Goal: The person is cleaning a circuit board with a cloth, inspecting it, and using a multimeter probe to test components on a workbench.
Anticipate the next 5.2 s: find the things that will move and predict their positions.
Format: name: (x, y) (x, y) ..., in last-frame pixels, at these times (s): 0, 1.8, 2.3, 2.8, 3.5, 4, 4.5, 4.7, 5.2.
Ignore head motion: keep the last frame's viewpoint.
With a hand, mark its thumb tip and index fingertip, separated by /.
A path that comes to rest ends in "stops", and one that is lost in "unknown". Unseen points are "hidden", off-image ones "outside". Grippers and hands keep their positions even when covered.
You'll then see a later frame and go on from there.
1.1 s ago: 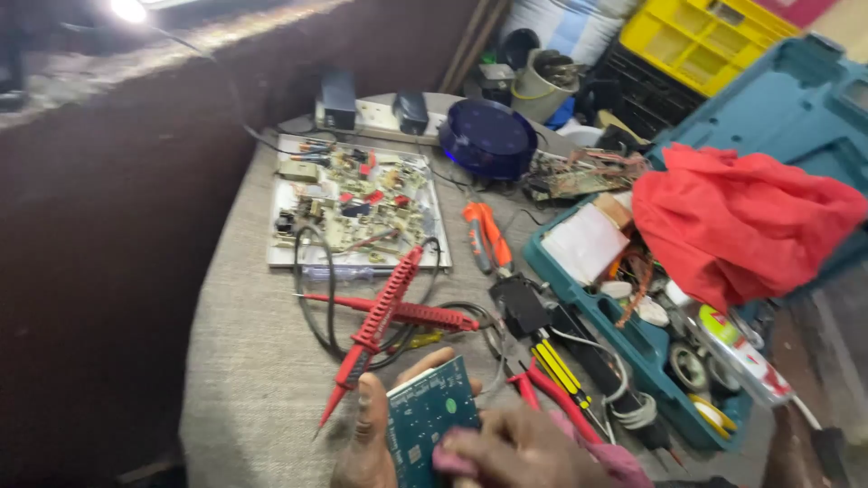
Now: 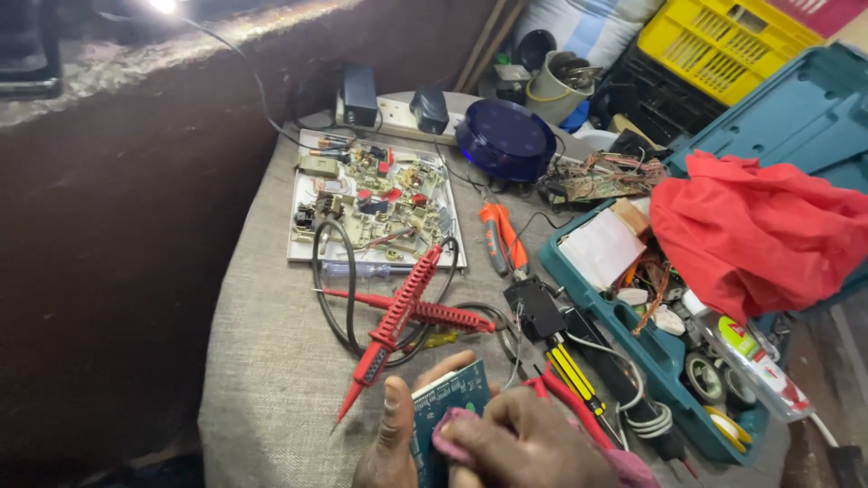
teal circuit board: (446, 418) (461, 430) (461, 429) (446, 422) stops
pink cloth: (613, 465) hidden hidden (582, 469) (578, 469) (534, 446) (538, 450) (616, 458) (603, 457)
left hand: (388, 384)/(469, 357) (393, 384)/(474, 353) (390, 381)/(471, 350) (376, 382)/(461, 345) (376, 381)/(459, 347) (381, 374)/(461, 351) stops

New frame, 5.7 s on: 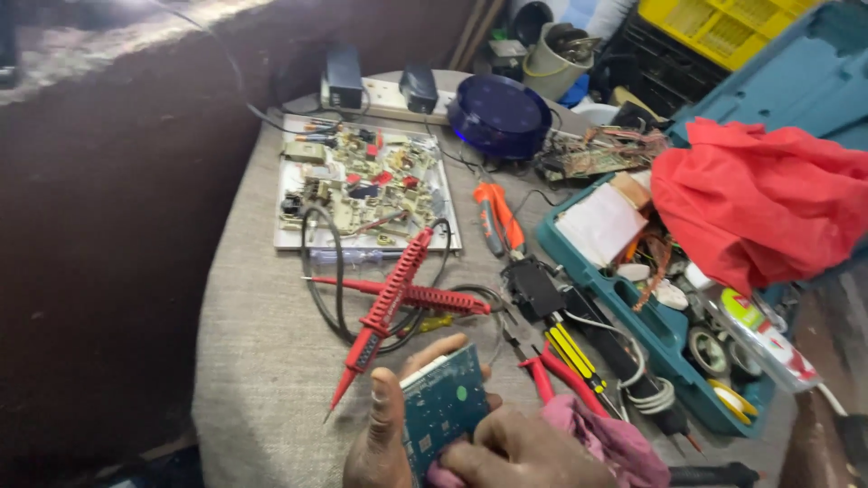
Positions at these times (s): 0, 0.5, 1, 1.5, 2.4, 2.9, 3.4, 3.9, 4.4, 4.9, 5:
teal circuit board: (443, 411) (437, 404) (439, 404) (438, 413) (443, 422) (448, 418) (443, 420) (445, 428) (444, 421) (448, 401) (453, 409)
pink cloth: (599, 439) (604, 437) (598, 438) (559, 442) (555, 446) (608, 437) (614, 442) (625, 455) (624, 450) (605, 448) (605, 445)
left hand: (377, 362)/(457, 340) (366, 364)/(452, 333) (363, 354)/(448, 330) (348, 346)/(447, 327) (355, 346)/(460, 339) (385, 374)/(466, 347) (390, 378)/(471, 349) (393, 382)/(474, 353) (397, 386)/(474, 356) (387, 379)/(468, 349) (388, 378)/(468, 352)
right hand: (441, 453)/(487, 467) (440, 450)/(463, 466) (446, 442)/(483, 475) (582, 458)/(559, 423) (518, 429)/(516, 390) (471, 417)/(490, 442) (474, 421)/(468, 388) (474, 403)/(472, 383) (453, 407)/(483, 431) (443, 420)/(480, 466) (433, 433)/(482, 479)

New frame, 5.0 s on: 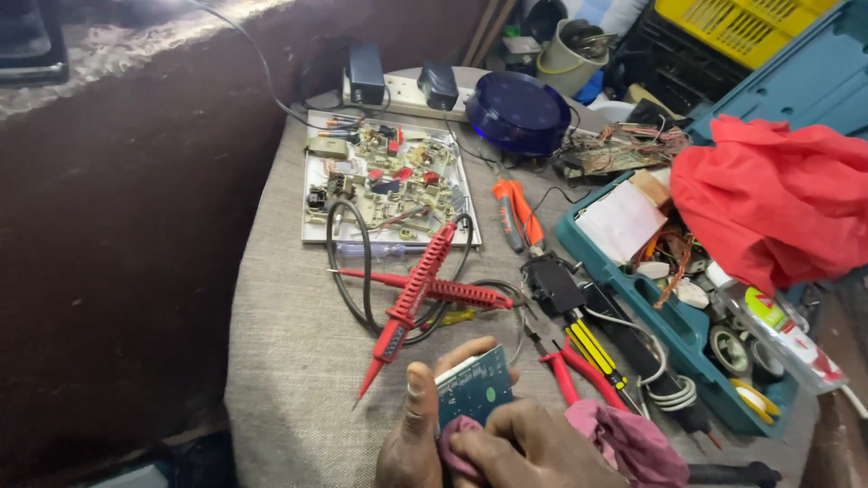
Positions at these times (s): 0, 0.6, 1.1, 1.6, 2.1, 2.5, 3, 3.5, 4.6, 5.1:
teal circuit board: (473, 404) (467, 415) (473, 407) (469, 419) (467, 425) (467, 422) (473, 431) (467, 425) (453, 416) (461, 417)
pink cloth: (624, 441) (620, 436) (614, 437) (621, 442) (558, 435) (547, 427) (546, 429) (587, 443) (626, 412) (605, 448)
left hand: (410, 374)/(486, 349) (402, 368)/(480, 341) (405, 367)/(483, 342) (402, 373)/(482, 346) (398, 363)/(485, 344) (407, 370)/(490, 348) (421, 383)/(506, 362) (395, 356)/(488, 349) (375, 340)/(468, 333) (387, 346)/(473, 336)
right hand: (453, 428)/(502, 473) (500, 475)/(485, 446) (459, 454)/(489, 476) (471, 437)/(490, 458) (518, 417)/(516, 380) (518, 400)/(506, 382) (513, 390)/(515, 374) (578, 416)/(558, 403) (531, 444)/(505, 429) (539, 442)/(525, 425)

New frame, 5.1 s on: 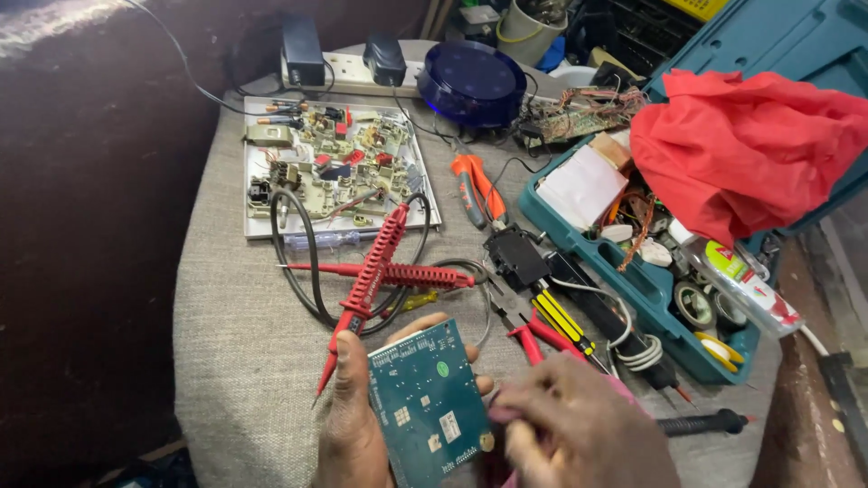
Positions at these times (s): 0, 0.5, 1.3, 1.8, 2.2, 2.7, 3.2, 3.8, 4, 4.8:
pink cloth: (576, 420) (596, 416) (585, 420) (591, 422) (589, 425) (594, 423) (567, 447) (574, 429) (582, 431) (596, 416)
left hand: (344, 340)/(439, 320) (344, 344)/(440, 321) (352, 355)/(444, 326) (357, 366)/(444, 329) (364, 373)/(444, 330) (363, 381)/(442, 329) (359, 369)/(441, 327) (355, 369)/(441, 328) stops
right hand: (511, 421)/(496, 405) (468, 445)/(471, 442) (439, 464)/(455, 471) (435, 454)/(438, 440) (430, 469)/(434, 444) (468, 461)/(463, 452) (581, 422)/(555, 409) (544, 444)/(529, 415) (566, 441)/(545, 419) (535, 440)/(502, 407)

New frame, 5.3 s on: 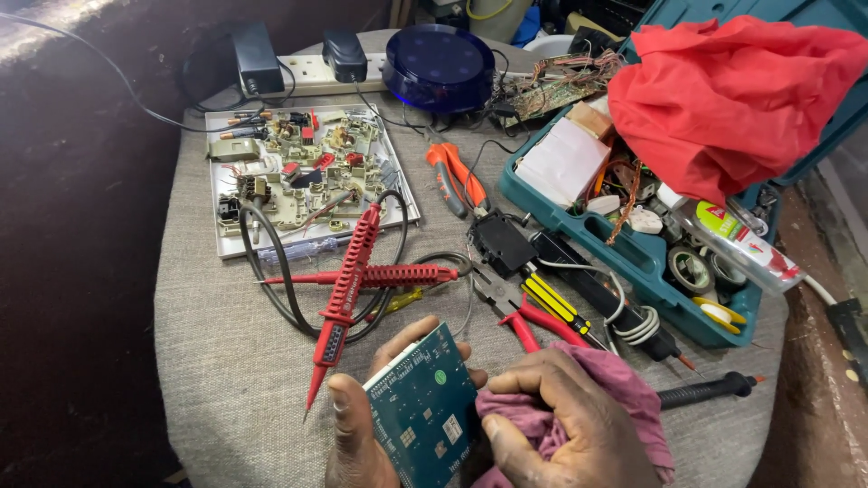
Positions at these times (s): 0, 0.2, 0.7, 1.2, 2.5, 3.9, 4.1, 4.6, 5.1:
pink cloth: (590, 409) (601, 402) (607, 401) (603, 398) (600, 395) (605, 411) (534, 413) (545, 423) (585, 408)
left hand: (335, 379)/(429, 325) (337, 379)/(432, 324) (355, 393)/(445, 331) (357, 394)/(445, 332) (363, 398)/(457, 337) (358, 396)/(462, 344) (359, 386)/(461, 345) (328, 352)/(443, 331) (313, 348)/(429, 323)
right hand: (490, 422)/(488, 392) (480, 402)/(478, 379) (477, 384)/(473, 373) (470, 393)/(467, 381) (470, 385)/(469, 374) (464, 362)/(465, 358) (482, 358)/(480, 347) (541, 359)/(527, 342) outside/(554, 466)

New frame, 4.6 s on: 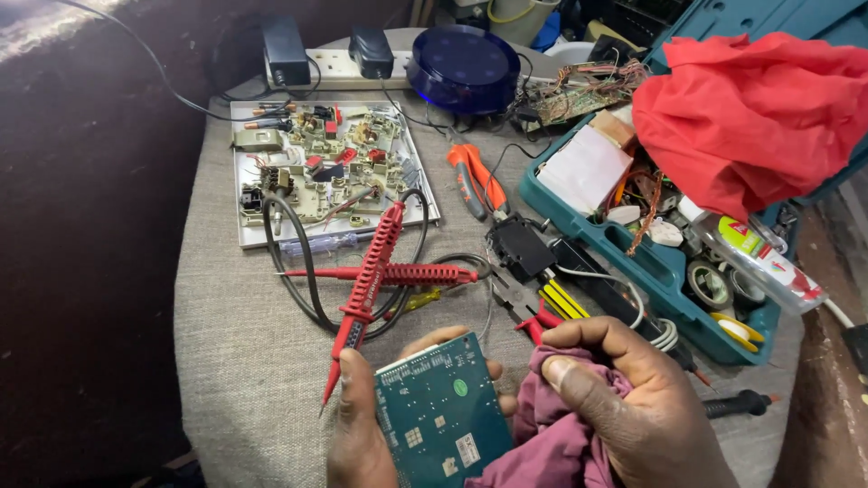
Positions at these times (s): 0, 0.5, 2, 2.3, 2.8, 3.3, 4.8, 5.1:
pink cloth: (560, 434) (600, 420) (601, 437) (600, 433) (605, 434) (605, 434) (600, 436) (609, 429)
left hand: (345, 351)/(459, 335) (329, 346)/(444, 326) (314, 373)/(416, 326) (318, 379)/(421, 328) (328, 380)/(427, 330) (332, 385)/(433, 333) (342, 387)/(445, 336) (345, 388)/(449, 337)
right hand: (558, 369)/(544, 350) outside/(566, 478) (463, 482)/(456, 468) outside/(452, 471) outside/(470, 480) (460, 458)/(456, 445) (453, 438)/(446, 428) (447, 439)/(445, 436)

